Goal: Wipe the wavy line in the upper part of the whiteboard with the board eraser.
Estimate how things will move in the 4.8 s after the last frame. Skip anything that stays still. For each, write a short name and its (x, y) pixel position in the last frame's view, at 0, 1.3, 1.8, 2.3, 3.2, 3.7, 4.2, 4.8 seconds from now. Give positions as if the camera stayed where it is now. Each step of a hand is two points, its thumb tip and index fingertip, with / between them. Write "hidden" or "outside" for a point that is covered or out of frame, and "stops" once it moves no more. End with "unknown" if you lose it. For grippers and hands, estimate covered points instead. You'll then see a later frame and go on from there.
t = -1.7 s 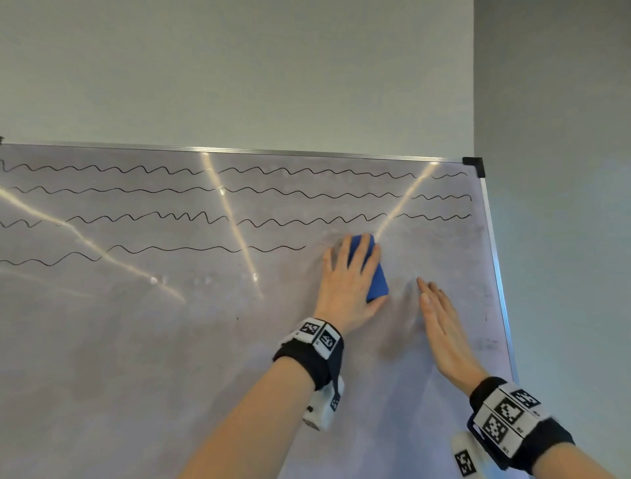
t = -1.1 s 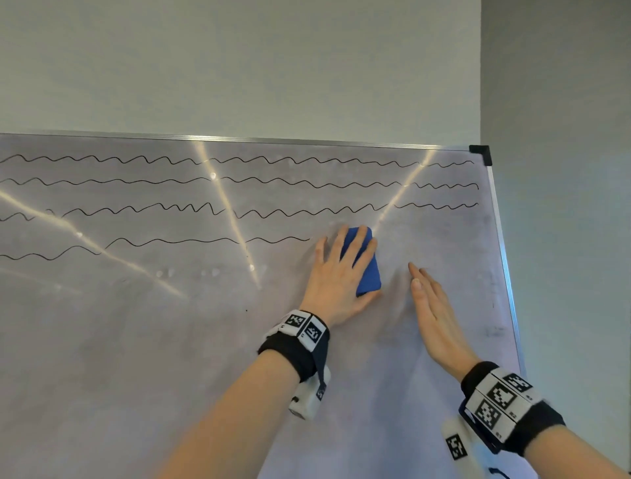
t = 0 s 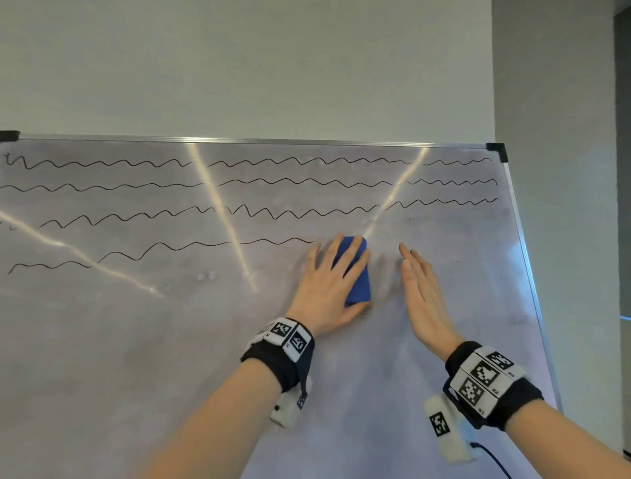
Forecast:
blue board eraser: (351, 271) (268, 274) (271, 273) (260, 275) (173, 265) (139, 275) (113, 279) (130, 278)
left hand: (363, 301)/(359, 254) (289, 300)/(276, 254) (286, 304)/(281, 255) (274, 308)/(269, 260) (198, 288)/(181, 245) (162, 302)/(150, 255) (142, 306)/(128, 258) (142, 305)/(130, 236)
right hand: (406, 264)/(402, 244) (360, 274)/(353, 252) (328, 277)/(327, 252) (304, 273)/(309, 248) (251, 279)/(259, 253) (214, 277)/(228, 251) (189, 281)/(199, 253) (122, 287)/(138, 257)

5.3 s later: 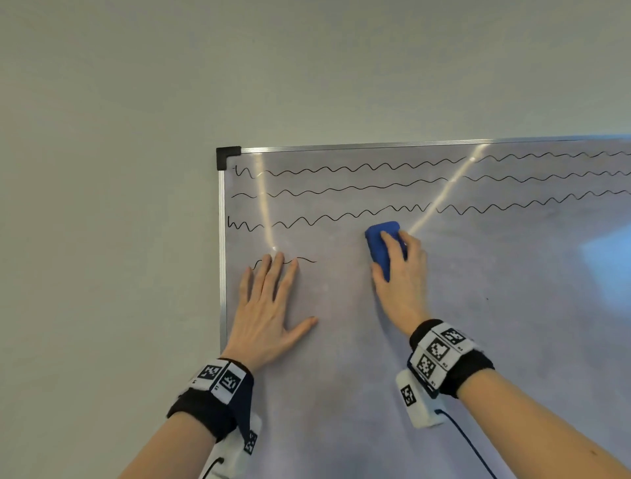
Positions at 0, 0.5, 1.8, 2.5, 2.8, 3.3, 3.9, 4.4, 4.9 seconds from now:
blue board eraser: (387, 251) (344, 256) (280, 263) (358, 260) (279, 257) (250, 235) (245, 223) (278, 219) (284, 226)
left hand: (314, 315)/(291, 262) (281, 322)/(260, 264) (255, 327)/(234, 268) (257, 327)/(236, 270) (242, 301)/(229, 254) (225, 266)/(212, 231) (226, 254)/(220, 229) (239, 261)/(232, 233) (251, 261)/(242, 234)
right hand: (376, 267)/(385, 238) (337, 278)/(339, 248) (282, 290)/(274, 259) (350, 280)/(353, 249) (282, 287)/(273, 256) (260, 261)/(246, 236) (249, 246)/(239, 217) (281, 247)/(274, 217) (288, 254)/(282, 224)

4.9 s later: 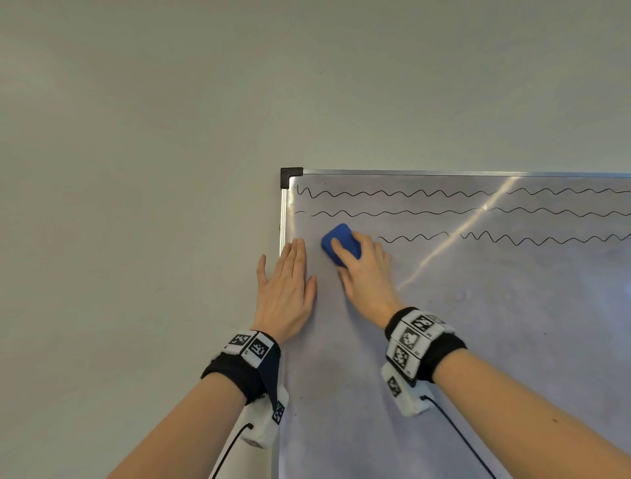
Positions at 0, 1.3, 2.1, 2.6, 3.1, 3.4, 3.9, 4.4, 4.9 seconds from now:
blue board eraser: (341, 245) (392, 246) (462, 245) (485, 245) (509, 248) (439, 247) (450, 248) (479, 259) (497, 279)
left hand: (310, 277)/(299, 250) (353, 265)/(342, 236) (369, 265)/(355, 240) (402, 266)/(390, 239) (410, 266)/(391, 239) (411, 268)/(393, 239) (411, 263)/(395, 231) (456, 264)/(444, 243) (457, 268)/(444, 245)
right hand: (343, 272)/(340, 243) (389, 273)/(387, 242) (453, 266)/(455, 236) (479, 266)/(479, 239) (501, 267)/(502, 240) (440, 277)/(437, 246) (450, 278)/(447, 246) (473, 283)/(476, 252) (493, 300)/(491, 272)

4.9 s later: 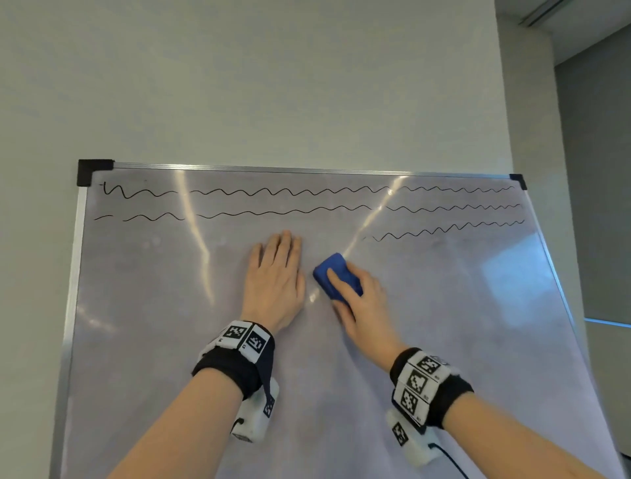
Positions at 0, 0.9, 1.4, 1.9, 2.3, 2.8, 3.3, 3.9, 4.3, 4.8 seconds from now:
blue board eraser: (338, 278) (369, 265) (399, 238) (404, 228) (410, 233) (440, 241) (420, 231) (412, 257) (420, 255) (455, 234)
left hand: (299, 271)/(292, 246) (311, 267)/(294, 239) (315, 266)/(296, 239) (363, 268)/(352, 243) (369, 260)/(352, 240) (369, 256)/(351, 233) (371, 258)/(350, 236) (372, 261)/(354, 236) (410, 249)/(389, 232) (410, 248)/(387, 231)
right hand: (335, 300)/(332, 271) (372, 291)/(366, 262) (402, 262)/(396, 235) (405, 245)/(399, 220) (413, 256)/(408, 229) (436, 260)/(436, 234) (418, 253)/(415, 226) (419, 286)/(412, 256) (424, 282)/(418, 251) (456, 253)/(453, 228)

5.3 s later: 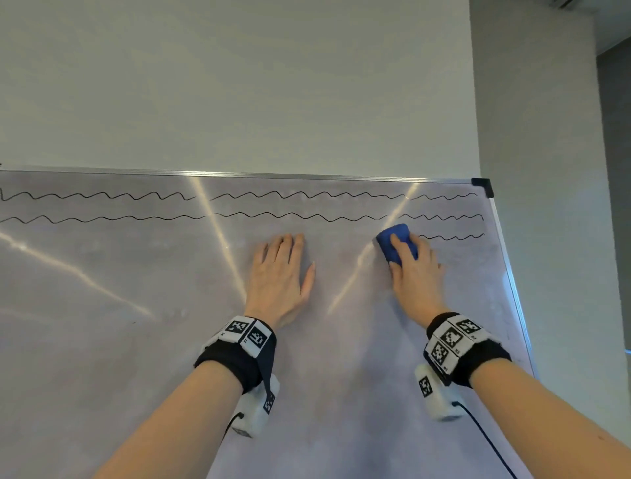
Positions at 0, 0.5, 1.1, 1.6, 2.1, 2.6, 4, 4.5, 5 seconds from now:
blue board eraser: (397, 246) (416, 246) (421, 242) (417, 252) (434, 251) (471, 243) (472, 217) (458, 224) (436, 242)
left hand: (310, 263)/(294, 242) (310, 271)/(295, 246) (372, 280)/(362, 256) (384, 271)/(362, 249) (385, 272)/(362, 250) (387, 270)/(362, 249) (400, 264)/(375, 239) stops
right hand: (395, 263)/(395, 234) (413, 261)/(417, 236) (419, 265)/(419, 235) (422, 282)/(416, 248) (444, 282)/(434, 249) (470, 264)/(468, 238) (469, 232)/(469, 211) (455, 241)/(454, 217) (440, 269)/(433, 239)

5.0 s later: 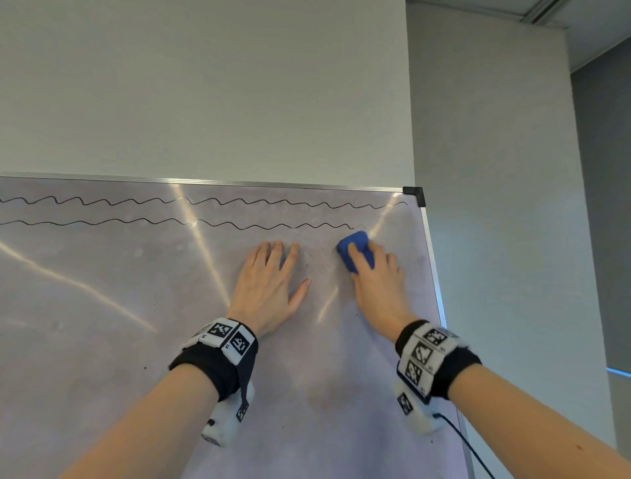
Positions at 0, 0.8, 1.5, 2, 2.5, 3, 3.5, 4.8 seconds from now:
blue board eraser: (356, 252) (343, 230) (358, 233) (347, 227) (300, 244) (296, 243) (317, 226) (271, 240)
left hand: (306, 278)/(290, 250) (253, 279)/(237, 250) (249, 278)/(235, 250) (250, 279)/(236, 251) (250, 281)/(236, 253) (248, 282)/(236, 251) (188, 281)/(173, 249) (178, 279)/(171, 248)
right hand: (359, 281)/(353, 249) (341, 250)/(341, 222) (355, 251)/(358, 225) (345, 244)/(346, 217) (304, 280)/(297, 243) (305, 275)/(294, 241) (315, 245)/(316, 215) (276, 272)/(269, 239)

